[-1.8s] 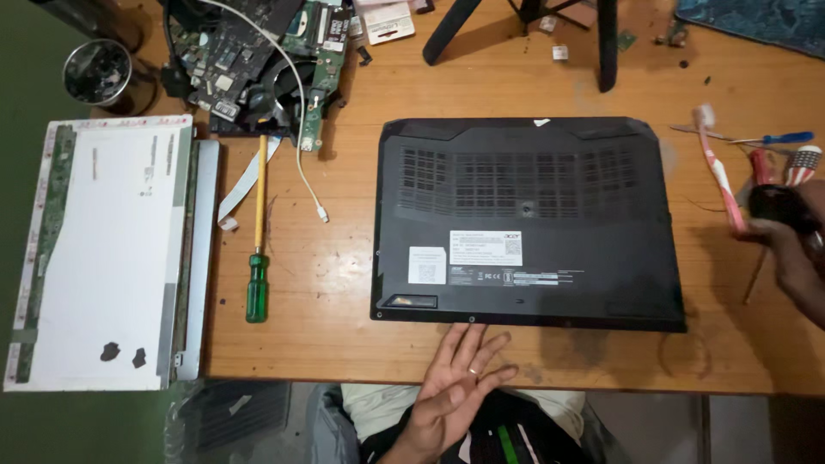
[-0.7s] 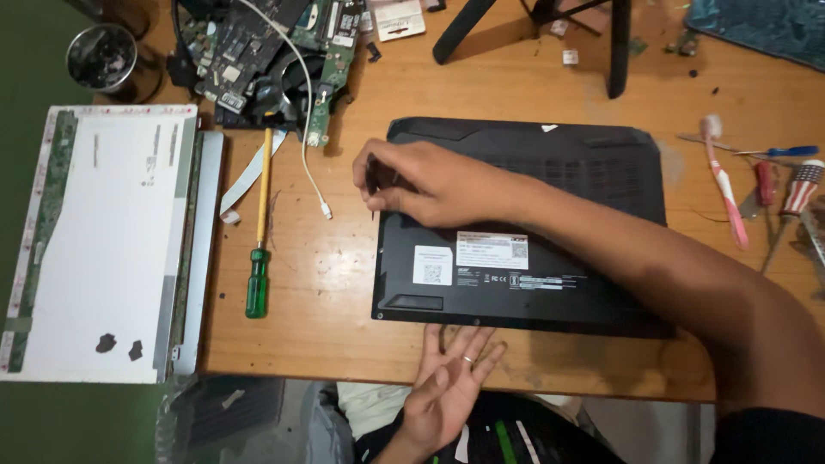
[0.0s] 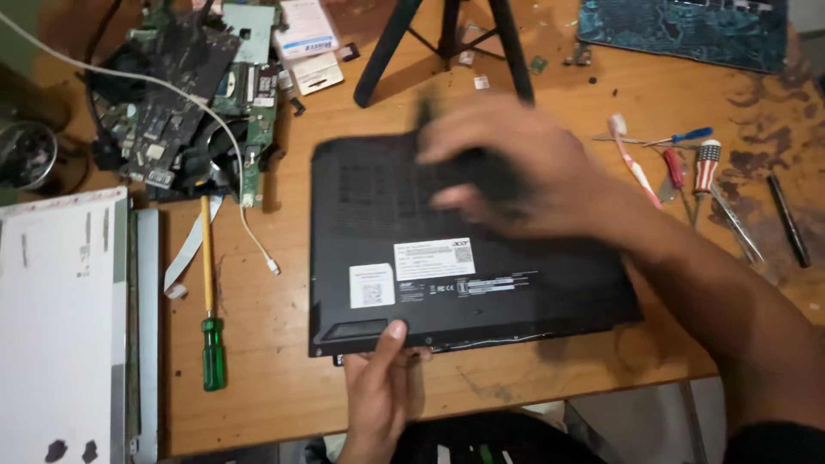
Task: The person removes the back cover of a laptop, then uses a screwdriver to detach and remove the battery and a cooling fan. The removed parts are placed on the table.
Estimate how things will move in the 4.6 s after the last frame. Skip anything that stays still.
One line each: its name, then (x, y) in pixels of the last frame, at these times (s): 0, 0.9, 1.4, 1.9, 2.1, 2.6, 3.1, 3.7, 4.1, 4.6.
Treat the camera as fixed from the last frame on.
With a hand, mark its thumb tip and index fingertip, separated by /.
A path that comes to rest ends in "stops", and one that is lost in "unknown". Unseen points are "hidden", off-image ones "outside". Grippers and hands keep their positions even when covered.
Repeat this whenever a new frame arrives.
black laptop back cover: (467, 242) (99, 266) (75, 265) (51, 263) (82, 260) (125, 269) (209, 259) stops
black plastic scraper: (483, 170) (692, 198) (711, 175) stops
left hand: (397, 324)/(396, 302) (129, 398)/(125, 383) (63, 417)/(26, 420) (104, 305)/(76, 316) (161, 266)/(122, 272) (200, 255)/(158, 262) (401, 342)/(373, 301) (447, 329)/(432, 288) (461, 273)/(452, 235) (524, 211)/(525, 172)
right hand: (476, 200)/(474, 166) (671, 218)/(708, 191) (688, 206)/(698, 198) (639, 208)/(646, 201) (623, 212)/(629, 206) (607, 219)/(611, 215) (595, 235)/(606, 227) (572, 267)/(585, 254) (595, 232)/(610, 234) (653, 188)/(662, 202)

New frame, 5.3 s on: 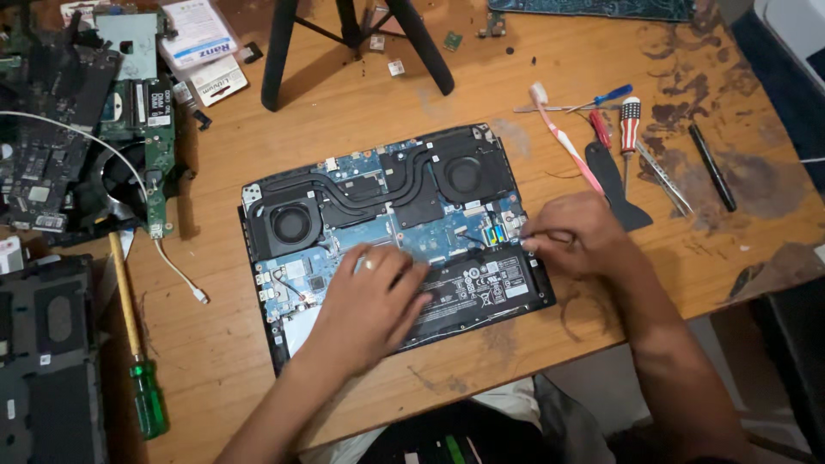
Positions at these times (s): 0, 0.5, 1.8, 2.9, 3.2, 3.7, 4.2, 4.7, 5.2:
stars-and-stripes screwdriver: (629, 146) (629, 146) (744, 104) (807, 253) (721, 130) (749, 169) (749, 171) stops
left hand: (430, 299)/(427, 266) (417, 323)/(417, 294) (407, 309)/(405, 265) (402, 302)/(399, 266) (399, 300)/(395, 264) (380, 281)/(371, 249) (355, 267)/(344, 242) (385, 309)/(371, 282) (404, 353)/(384, 284)
right hand: (527, 247)/(528, 233) (539, 207)/(546, 203) (716, 125)/(717, 127) (790, 170)/(761, 145) (675, 144)/(674, 133) (741, 136)/(715, 143) (733, 184)/(716, 164) (699, 152)/(711, 137) (736, 154)/(699, 163)

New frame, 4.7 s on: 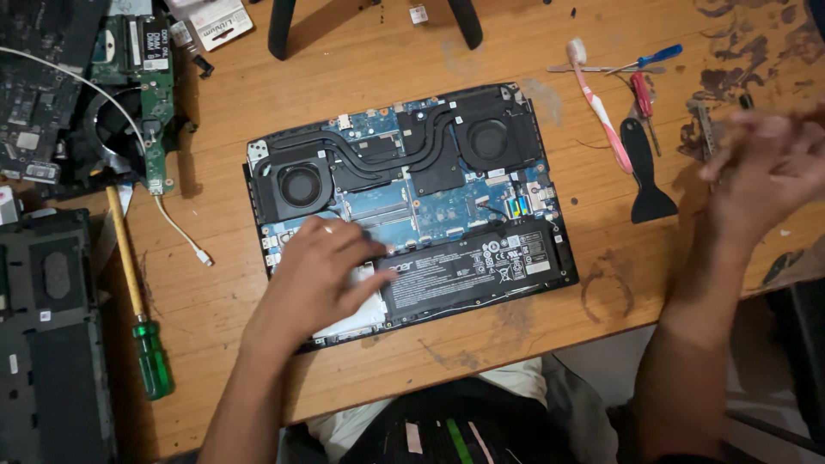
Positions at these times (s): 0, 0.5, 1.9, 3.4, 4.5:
stars-and-stripes screwdriver: outside outside outside (800, 140) hidden
left hand: (396, 279)/(382, 249) (413, 326)/(396, 252) (432, 317)/(408, 249) (344, 229)/(337, 224) (284, 218)/(271, 218)
right hand: (767, 126)/(782, 109) (811, 131)/(763, 139) (823, 133)/(766, 139) (782, 130)/(733, 131) (748, 162)/(730, 171)

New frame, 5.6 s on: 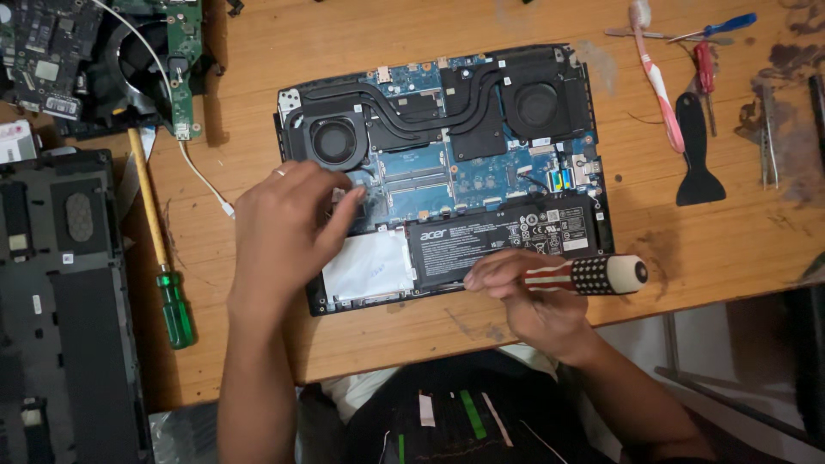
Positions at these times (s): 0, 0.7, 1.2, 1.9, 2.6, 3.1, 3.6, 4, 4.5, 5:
stars-and-stripes screwdriver: (541, 277) (460, 319) (431, 347) (420, 303) (447, 290) (443, 229) (322, 207) (245, 185) (276, 188) (282, 189)
left hand: (360, 191)/(345, 191) (427, 307)/(441, 291) (413, 297)/(431, 296) (422, 308)/(421, 293) (435, 299)/(441, 276) (440, 296)/(429, 273) (420, 265)/(413, 254) (377, 240)/(369, 232) (389, 250)/(384, 240) (393, 251)/(386, 243)
right hand: (492, 286)/(491, 289) (434, 327)/(432, 303) (420, 335)/(436, 319) (438, 300)/(433, 290) (430, 301)/(433, 285) (452, 269)/(444, 253) (440, 285)/(431, 271) (572, 217)/(575, 212) (626, 179)/(637, 187) (638, 175)/(641, 170)

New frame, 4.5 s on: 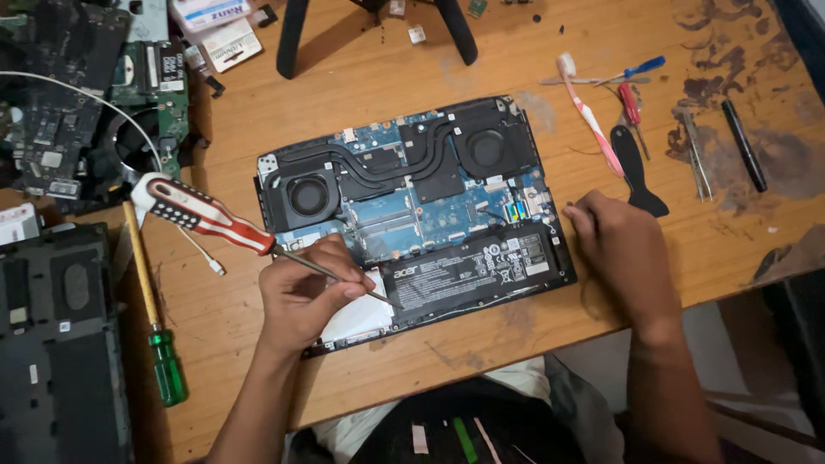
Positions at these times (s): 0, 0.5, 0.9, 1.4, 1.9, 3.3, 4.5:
stars-and-stripes screwdriver: (258, 241) (265, 241) (269, 240) (288, 243) (300, 250) (669, 162) (678, 164)
left hand: (363, 287)/(357, 279) (366, 288)/(359, 282) (368, 287)/(361, 283) (379, 292)/(373, 285) (386, 298)/(380, 294) (436, 316)/(427, 268) (437, 311)/(425, 259)
right hand: (568, 207)/(580, 213) (577, 203)/(578, 198) (601, 197)/(598, 192) (582, 200)/(587, 191) (584, 198)/(587, 198) (668, 182)/(682, 193) (538, 284)/(545, 228)

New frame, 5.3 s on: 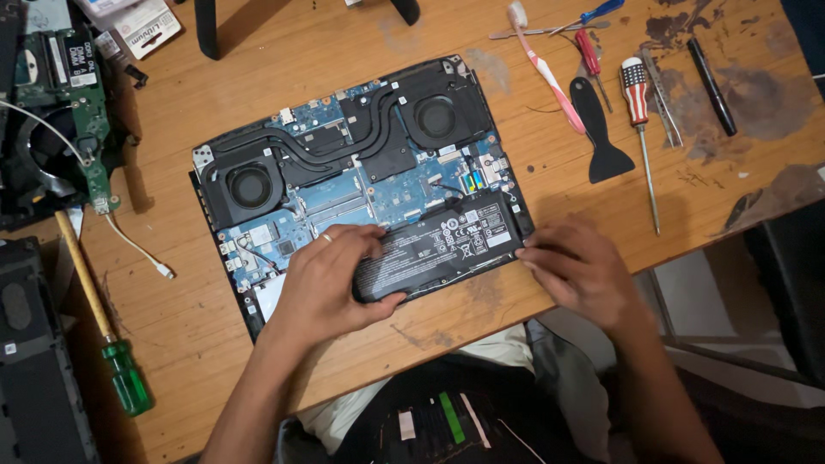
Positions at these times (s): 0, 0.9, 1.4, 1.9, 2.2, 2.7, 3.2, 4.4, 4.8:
black Acer laptop battery: (436, 250) (436, 250) (436, 250) (436, 250) (436, 250) (449, 243) (442, 256) (417, 178) (400, 163)
left hand: (398, 297)/(374, 251) (465, 278)/(450, 220) (460, 276)/(447, 220) (465, 278)/(452, 213) (467, 274)/(450, 210) (466, 273)/(449, 217) (449, 300)/(435, 224) (306, 200)/(311, 205) (276, 187)/(294, 180)
right hand: (528, 264)/(524, 255) (541, 257)/(529, 249) (541, 247)/(539, 241) (542, 254)/(528, 247) (547, 260)/(527, 248) (555, 246)/(551, 241) (517, 255)/(510, 239) (513, 110)/(500, 76) (491, 144)/(492, 109)

